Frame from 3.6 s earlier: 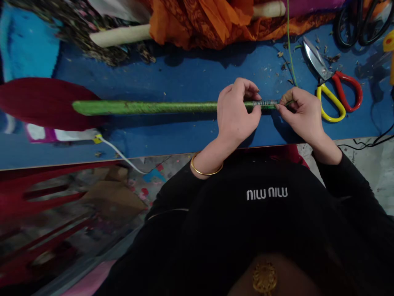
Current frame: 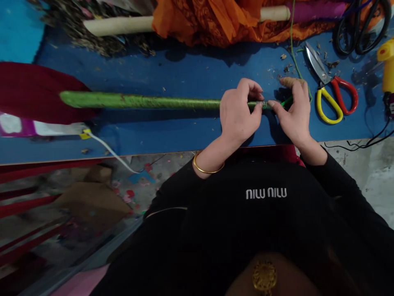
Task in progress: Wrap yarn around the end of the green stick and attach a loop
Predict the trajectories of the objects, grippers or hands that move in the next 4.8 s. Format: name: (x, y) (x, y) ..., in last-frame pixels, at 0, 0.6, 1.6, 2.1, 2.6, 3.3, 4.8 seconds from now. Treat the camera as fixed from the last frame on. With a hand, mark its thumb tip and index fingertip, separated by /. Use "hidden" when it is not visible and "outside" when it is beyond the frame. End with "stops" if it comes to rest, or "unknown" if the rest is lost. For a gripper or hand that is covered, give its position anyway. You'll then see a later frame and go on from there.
left hand: (261, 106)/(261, 94) (260, 105)/(261, 93) (258, 105)/(261, 91) (260, 104)/(262, 90) (260, 105)/(262, 92) (253, 103)/(261, 92) (254, 103)/(263, 90)
right hand: (270, 101)/(276, 82) (278, 101)/(280, 85) (271, 138)/(280, 97) (298, 128)/(296, 88) (293, 124)/(283, 89) (271, 130)/(267, 96) (258, 146)/(256, 118)

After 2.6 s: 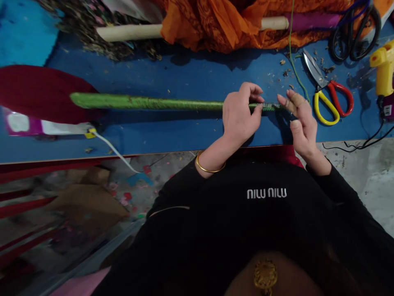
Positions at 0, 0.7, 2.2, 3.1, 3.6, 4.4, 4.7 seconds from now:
green-wrapped stick with dark red bulb and loop: (163, 104) (159, 104) (157, 104) (158, 104) (148, 109) (129, 107) (129, 105)
left hand: (259, 107)/(261, 94) (253, 105)/(261, 94) (254, 105)/(262, 93) (255, 108)/(263, 93) (262, 120)/(261, 126) (262, 137)/(247, 135) (228, 105)/(228, 120)
right hand: (291, 124)/(281, 92) (270, 130)/(266, 98) (258, 146)/(256, 120) unknown

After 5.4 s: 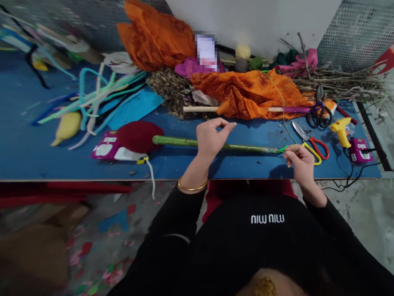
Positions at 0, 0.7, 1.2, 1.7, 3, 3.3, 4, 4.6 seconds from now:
yellow hot glue gun: (340, 128) (340, 128) (340, 128) (340, 128) (340, 128) (340, 128) (343, 131) (351, 121)
white glue stick: hidden hidden hidden hidden (204, 20) outside (353, 148) (361, 149)
left hand: (234, 123)/(231, 130) (235, 120)/(229, 126) (218, 60)/(223, 62) (228, 70)/(228, 72) outside/(198, 16) outside (276, 160)/(279, 149) (264, 164)/(265, 160)
right hand: (287, 150)/(287, 151) (286, 150)/(290, 148) (283, 160)/(284, 157) (281, 159)/(279, 158) (281, 155)/(281, 153) (285, 154)/(284, 153) (343, 143)/(349, 138) (349, 139)/(356, 136)

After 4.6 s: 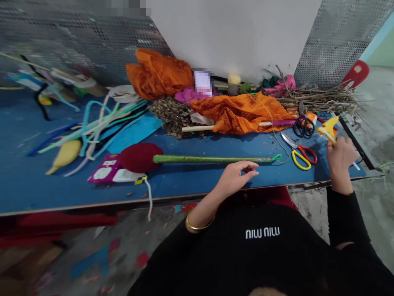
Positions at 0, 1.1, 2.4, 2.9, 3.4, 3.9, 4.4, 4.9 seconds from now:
yellow hot glue gun: (329, 128) (250, 146) (254, 158) (259, 160) (256, 155) (252, 150) (296, 134) (326, 129)
white glue stick: (342, 150) (267, 157) (303, 164) (293, 162) (297, 165) (293, 151) (333, 121) (357, 126)
left hand: (257, 172)/(258, 169) (259, 160)/(253, 151) (272, 173)/(262, 163) (275, 174)/(263, 165) unknown
right hand: (330, 143)/(336, 140) (257, 165)/(258, 164) (295, 162)/(290, 157) (285, 163)/(280, 158) (281, 161)/(279, 156) (268, 177)/(273, 168) (301, 151)/(304, 147) (333, 138)/(335, 139)

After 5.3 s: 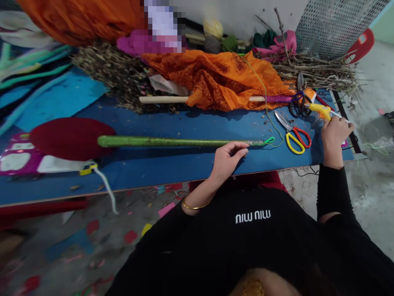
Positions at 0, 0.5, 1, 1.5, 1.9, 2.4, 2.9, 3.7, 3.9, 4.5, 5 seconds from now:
green-wrapped stick with dark red bulb and loop: (169, 142) (170, 143) (161, 122) (162, 116) (163, 113) (169, 126) (166, 122) (163, 120) (162, 121) (173, 123) (175, 123)
green yarn strand: (266, 99) (266, 99) (266, 99) (259, 78) (262, 81) (264, 90) (263, 87) (263, 85) (255, 84) (256, 91) (255, 92)
left hand: (247, 149)/(247, 148) (246, 146)/(245, 140) (236, 120)/(233, 115) (248, 104)/(243, 108) (255, 99)/(251, 109) (259, 124)/(256, 124) (256, 119)/(258, 111) (252, 108)/(256, 101) (252, 110)/(256, 102) (256, 124)/(260, 119) (256, 127)/(261, 123)
right hand: (326, 121)/(332, 120) (277, 144)/(277, 139) (250, 118)/(250, 96) (257, 106)/(260, 98) (264, 111)/(265, 113) (266, 95)/(265, 103) (254, 107)/(259, 114) (279, 88)/(272, 105) (275, 93)/(271, 111) (291, 77)/(282, 98) (281, 84)/(274, 101)

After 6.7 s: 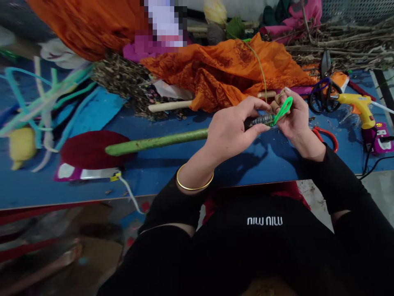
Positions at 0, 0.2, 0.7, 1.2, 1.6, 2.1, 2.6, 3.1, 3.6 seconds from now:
green-wrapped stick with dark red bulb and loop: (169, 140) (167, 137) (143, 121) (149, 118) (170, 120) (170, 121) (170, 121) (164, 122) (147, 118)
green yarn strand: (265, 82) (265, 81) (266, 88) (229, 33) (260, 59) (272, 80) (259, 63) (263, 69) (252, 59)
left hand: (266, 127)/(269, 113) (264, 120)/(268, 108) (255, 79)/(259, 71) (259, 90)/(267, 86) (270, 114)/(277, 110) (274, 123)/(277, 122) (274, 126)/(278, 127) (276, 121)/(284, 114) (268, 103)/(274, 88)
right hand: (289, 74)/(287, 103) (289, 76)/(289, 105) (272, 100)/(273, 121) (267, 73)/(272, 105) (281, 20)/(274, 61) (262, 39)/(260, 74) (262, 48)/(272, 76) (265, 58)/(269, 75) (257, 76)/(269, 88)

